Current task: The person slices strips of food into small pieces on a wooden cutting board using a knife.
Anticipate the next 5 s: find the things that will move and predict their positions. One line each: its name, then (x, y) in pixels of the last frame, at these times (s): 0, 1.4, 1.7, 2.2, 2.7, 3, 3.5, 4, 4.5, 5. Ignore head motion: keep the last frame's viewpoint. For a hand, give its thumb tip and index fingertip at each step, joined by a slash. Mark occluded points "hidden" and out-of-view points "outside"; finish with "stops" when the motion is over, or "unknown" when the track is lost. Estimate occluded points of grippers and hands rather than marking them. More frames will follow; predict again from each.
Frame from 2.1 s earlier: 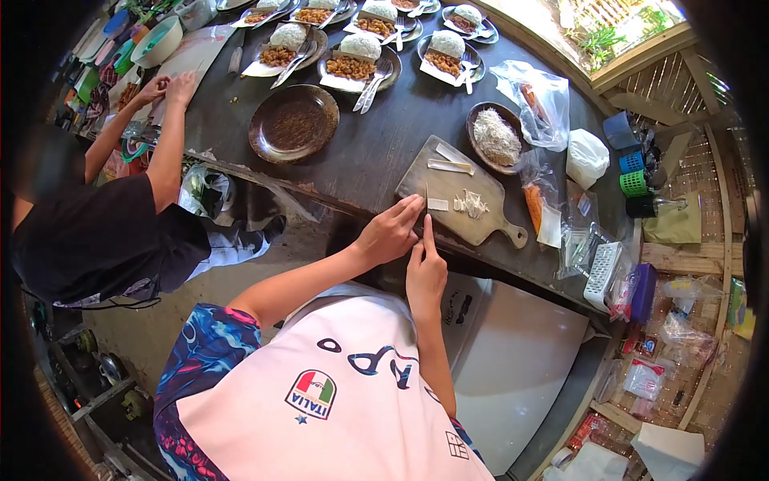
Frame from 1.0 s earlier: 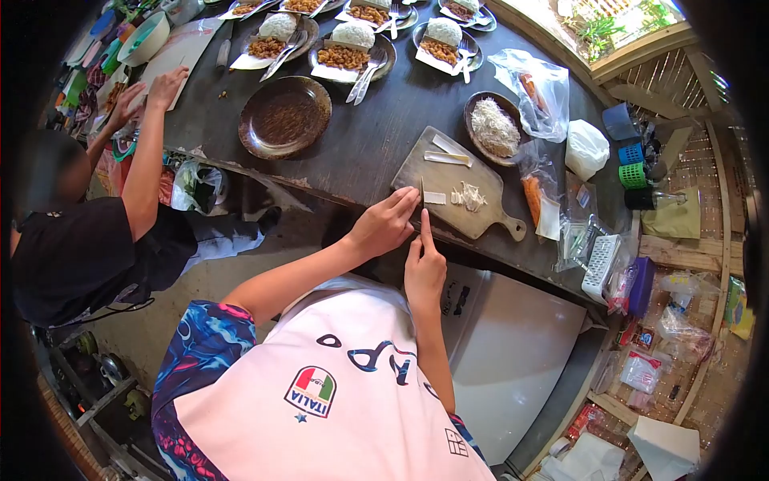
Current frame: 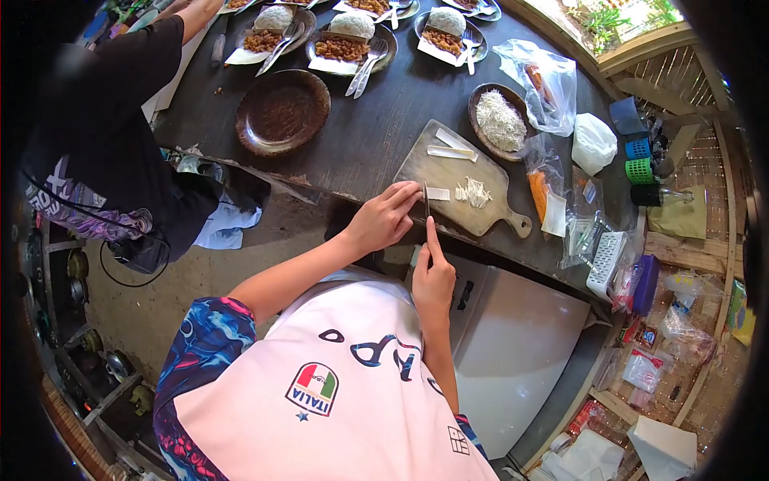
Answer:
small kitchen knife: (428, 208) (421, 200) (470, 203) (449, 209) (461, 218) (459, 219) (464, 224) (459, 218) (455, 217) (453, 200)
flat pale food strip: (437, 194) (438, 194) (474, 194) hidden hidden hidden hidden hidden hidden hidden
long pale food strip: (452, 153) (452, 153) (452, 153) (453, 152) (439, 182) (446, 179) (441, 187) stops
left hand: (406, 216)/(419, 193) (392, 189)/(400, 165) (407, 173)/(414, 152) (441, 157)/(442, 147) (436, 196)/(450, 182) (435, 190)/(456, 176) (430, 201)/(450, 189) (424, 209)/(452, 193) (426, 214)/(451, 193) (426, 222)/(450, 195)
right hand: (427, 246)/(434, 218) (421, 237)/(429, 209) (463, 231)/(471, 209) (443, 242)/(453, 217) (451, 248)/(464, 226) (448, 249)/(458, 226) (454, 253)/(467, 230) (448, 248)/(459, 224) (443, 254)/(458, 224) (444, 249)/(456, 211)

